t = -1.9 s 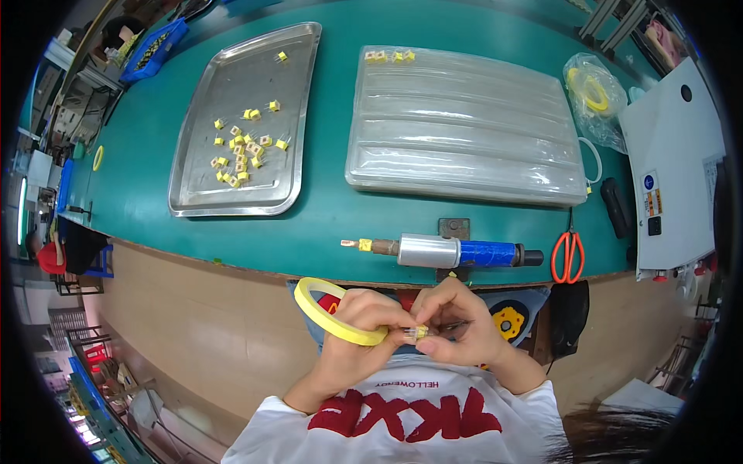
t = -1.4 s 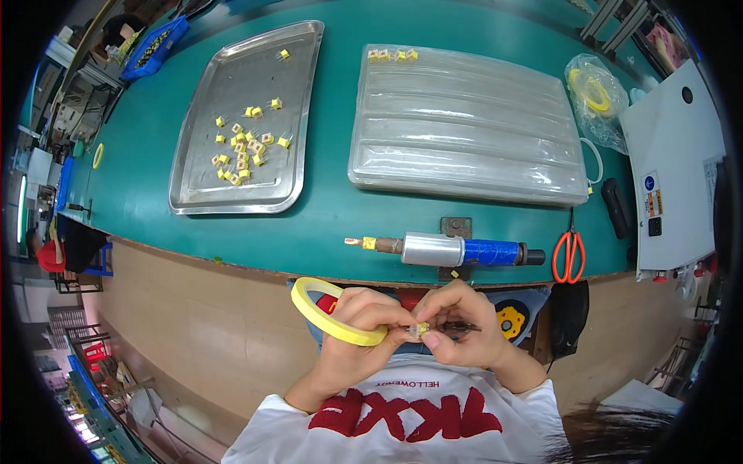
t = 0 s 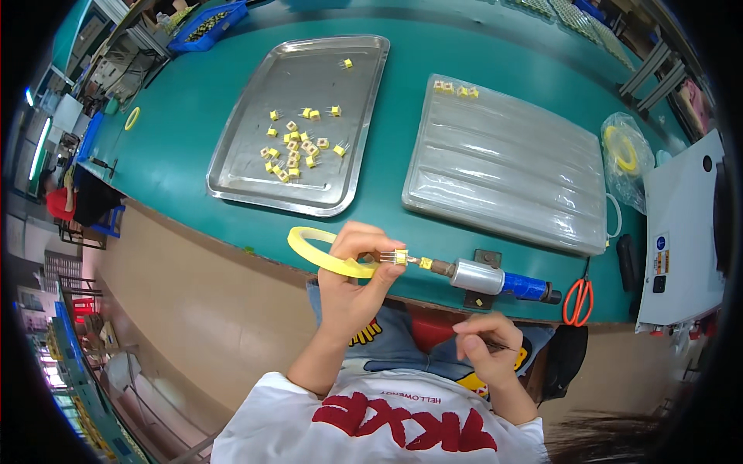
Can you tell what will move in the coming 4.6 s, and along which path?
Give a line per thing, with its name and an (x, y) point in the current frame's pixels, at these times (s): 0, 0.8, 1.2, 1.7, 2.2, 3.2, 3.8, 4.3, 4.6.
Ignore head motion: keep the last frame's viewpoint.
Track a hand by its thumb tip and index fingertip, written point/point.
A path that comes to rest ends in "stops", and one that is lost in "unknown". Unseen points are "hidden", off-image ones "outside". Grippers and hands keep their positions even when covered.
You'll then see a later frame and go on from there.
yellow tape roll: (332, 252) (382, 297) (386, 282) (400, 278) (397, 282) (406, 284) (408, 277) (404, 298) (406, 292)
small black snips: (497, 343) (464, 345) (466, 305) (478, 238) (449, 218) (484, 269) (523, 252) (576, 341) (622, 290)
small yellow pinned transformer bobbin: (399, 258) (420, 259) (420, 259) (426, 263) (414, 261) (438, 295) (432, 286) (428, 260) (426, 262)
black crank handle of the winder: (553, 296) (553, 296) hidden hidden hidden hidden hidden (539, 305) (569, 284)
left hand: (405, 263)/(394, 244) (427, 340)/(431, 319) (416, 296)/(429, 313) (418, 279)/(433, 323) (408, 277)/(423, 315) (427, 298)/(432, 335) (419, 311)/(424, 329) (401, 330)/(406, 337) (404, 318)/(412, 323)
right hand: (460, 342)/(456, 330) (426, 337)/(428, 317) (429, 280)/(429, 278) (435, 245)/(445, 244) (413, 244)/(423, 250) (445, 290)/(431, 267) (481, 244)/(481, 235) (560, 315)/(552, 331) (612, 255)/(600, 282)

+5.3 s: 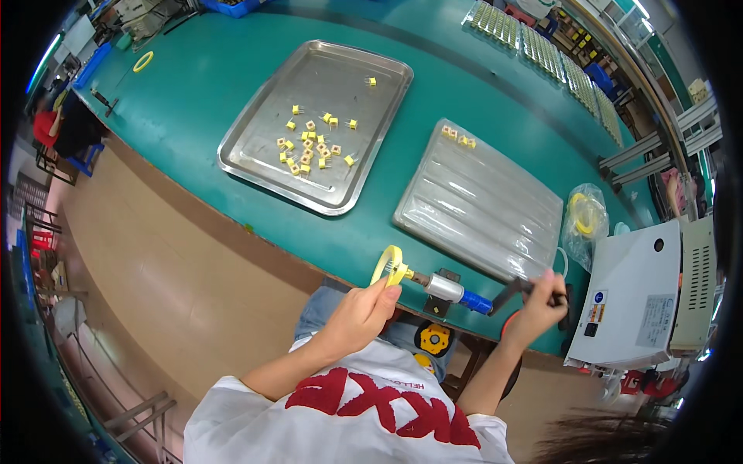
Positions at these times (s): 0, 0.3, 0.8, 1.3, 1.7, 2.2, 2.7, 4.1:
yellow tape roll: (387, 273) (385, 269) (390, 250) (393, 263) (382, 261) (352, 244) (268, 177) (362, 322)
small black snips: (557, 300) (530, 363) (498, 341) (457, 310) (417, 281) (444, 309) (519, 168) (448, 339)
small yellow pinned transformer bobbin: (401, 270) (404, 272) (407, 277) (406, 268) (406, 268) (406, 268) (304, 188) (338, 173)
small yellow pinned transformer bobbin: (471, 143) (471, 143) (471, 143) (471, 143) (471, 143) (471, 143) (471, 143) (418, 351)
black crank handle of the winder: (511, 292) (493, 332) hidden hidden hidden hidden (496, 315) (496, 315)
left hand: (394, 286)/(389, 303) (395, 288)/(391, 298) (401, 275)/(400, 286) (390, 266)/(404, 294) (392, 271)/(396, 297) (376, 266)/(379, 273) (307, 196)/(296, 186) (412, 355)/(423, 340)
right hand: (543, 275)/(532, 297) (520, 328)/(507, 344) (507, 338)/(496, 351) (478, 314)/(498, 301) (427, 290)/(432, 291) (441, 308)/(452, 294) (503, 168)/(514, 155) (423, 349)/(415, 342)

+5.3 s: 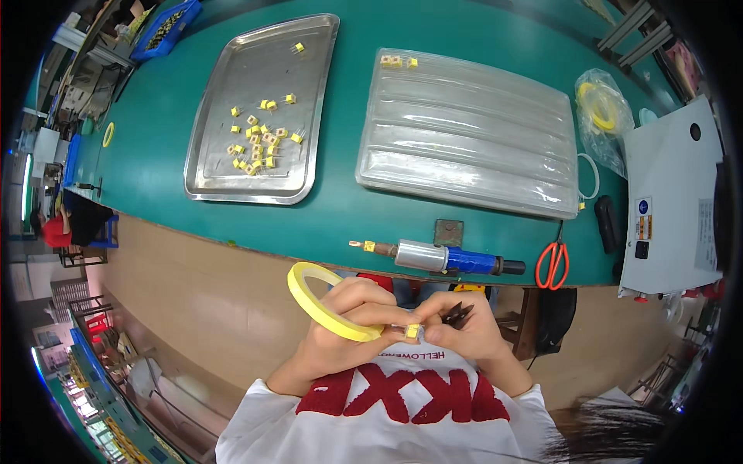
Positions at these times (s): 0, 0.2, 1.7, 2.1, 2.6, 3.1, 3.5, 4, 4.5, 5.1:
small black snips: (457, 316) (449, 312) (460, 341) (457, 324) (450, 313) (453, 325) (452, 322) (457, 323) (464, 329) (461, 327)
left hand: (409, 334)/(410, 317) (407, 326)/(410, 311) (400, 339)/(401, 313) (403, 348)/(407, 329) (405, 332)/(403, 317) (402, 337)/(396, 320) stops

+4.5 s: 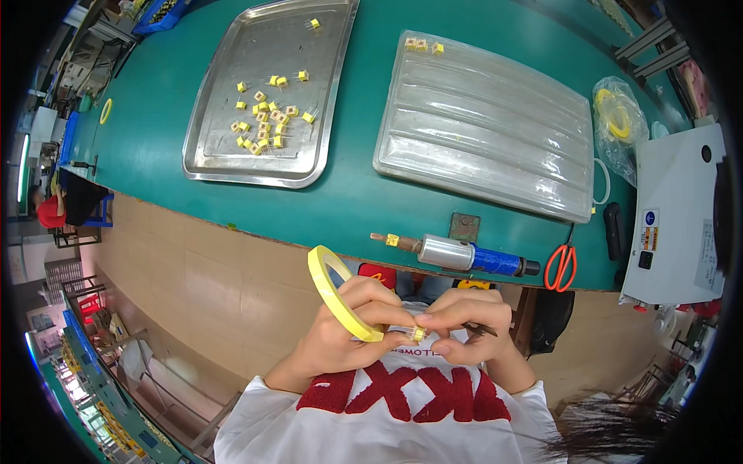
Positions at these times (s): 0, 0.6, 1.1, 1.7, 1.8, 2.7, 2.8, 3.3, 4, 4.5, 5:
yellow tape roll: (344, 293) (345, 295) (343, 298) (346, 290) (346, 290) (347, 285) (350, 285) (361, 290) (369, 288) stops
small black snips: (479, 329) (476, 327) (458, 314) (469, 329) (469, 329) (471, 319) (466, 325) (443, 351) (458, 371) stops
small yellow pinned transformer bobbin: (418, 334) (419, 332) (425, 321) (424, 320) (424, 320) (421, 331) (421, 328) (417, 323) (419, 337) stops
left hand: (411, 339)/(408, 322) (409, 336)/(410, 320) (412, 323)/(414, 310) (415, 330)/(410, 311) (416, 330)/(411, 311) (415, 334)/(417, 316) (414, 335)/(417, 317) (399, 328)/(405, 315) (412, 344)/(414, 323) stops
right hand: (430, 342)/(422, 320) (429, 338)/(424, 319) (423, 336)/(427, 314) (422, 329)/(424, 305) (422, 329)/(425, 305) (430, 345)/(428, 318) (426, 344)/(431, 323) (445, 335)/(429, 324) (437, 334)/(428, 345) stops

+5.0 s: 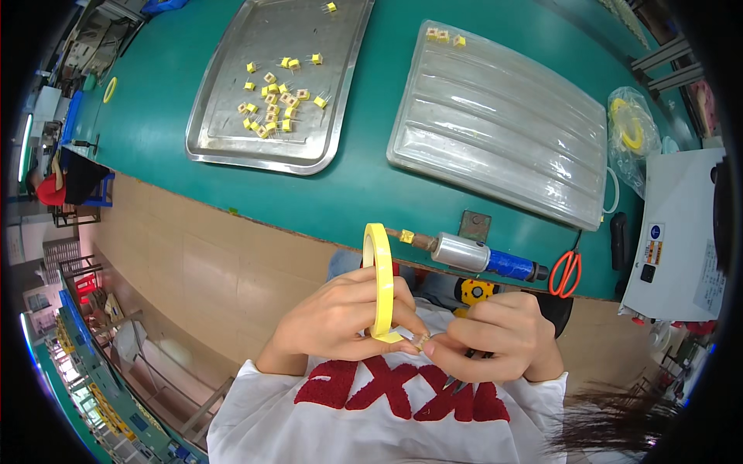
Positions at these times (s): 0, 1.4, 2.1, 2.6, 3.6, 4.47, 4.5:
yellow tape roll: (378, 282) (375, 280) (320, 208) (348, 208) (376, 242) (390, 242) (390, 241)
small black snips: (459, 378) (461, 376) (495, 334) (460, 324) (443, 252) (443, 197) (448, 195)
small yellow pinned transformer bobbin: (423, 342) (420, 340) (388, 235) (407, 237) hidden (415, 264) (414, 261)
left hand: (414, 348)/(418, 330) (410, 343)/(417, 326) (389, 238)/(387, 217) (406, 253)/(404, 216) (401, 276)/(423, 283) (401, 265)/(423, 282) (400, 264)/(423, 282)
right hand: (439, 337)/(435, 349) (441, 338)/(435, 346) (462, 306)/(464, 295) (424, 309)/(421, 291) (414, 251)/(417, 236) (408, 230)/(415, 229) (415, 223)/(421, 219)

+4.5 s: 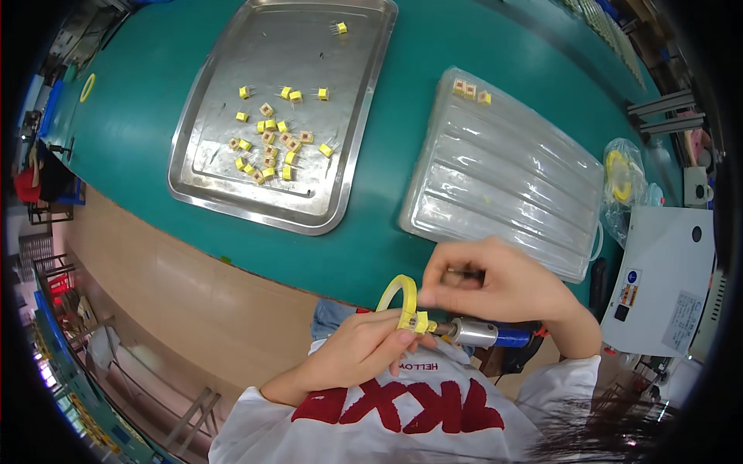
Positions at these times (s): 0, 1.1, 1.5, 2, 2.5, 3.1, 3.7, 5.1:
yellow tape roll: (397, 303) (399, 303) (399, 301) (387, 314) (397, 312) (398, 297) (407, 279) (398, 310)
small black snips: (464, 276) (469, 305) (454, 307) (525, 323) (572, 331) (577, 316) (569, 288) (562, 285)
small yellow pinned transformer bobbin: (420, 322) (422, 326) (419, 313) (416, 268) (413, 272) (412, 272) (408, 277) (398, 274)
black crank handle of the winder: hidden hidden hidden (530, 338) (547, 346) (548, 333) (537, 308) (527, 311)
left hand: (410, 329)/(427, 338) (414, 331)/(423, 343) (412, 325)/(429, 327) (389, 350)/(393, 342) (392, 348)/(400, 342) (396, 332)/(399, 335) (403, 314)/(403, 319) (392, 339)/(395, 344)
right hand: (433, 303)/(436, 295) (442, 330)/(428, 313) (436, 327)/(431, 310) (526, 326)/(520, 322) (591, 332)/(571, 316) (598, 313)/(568, 305) (586, 271)/(559, 284) (556, 280)/(541, 284)

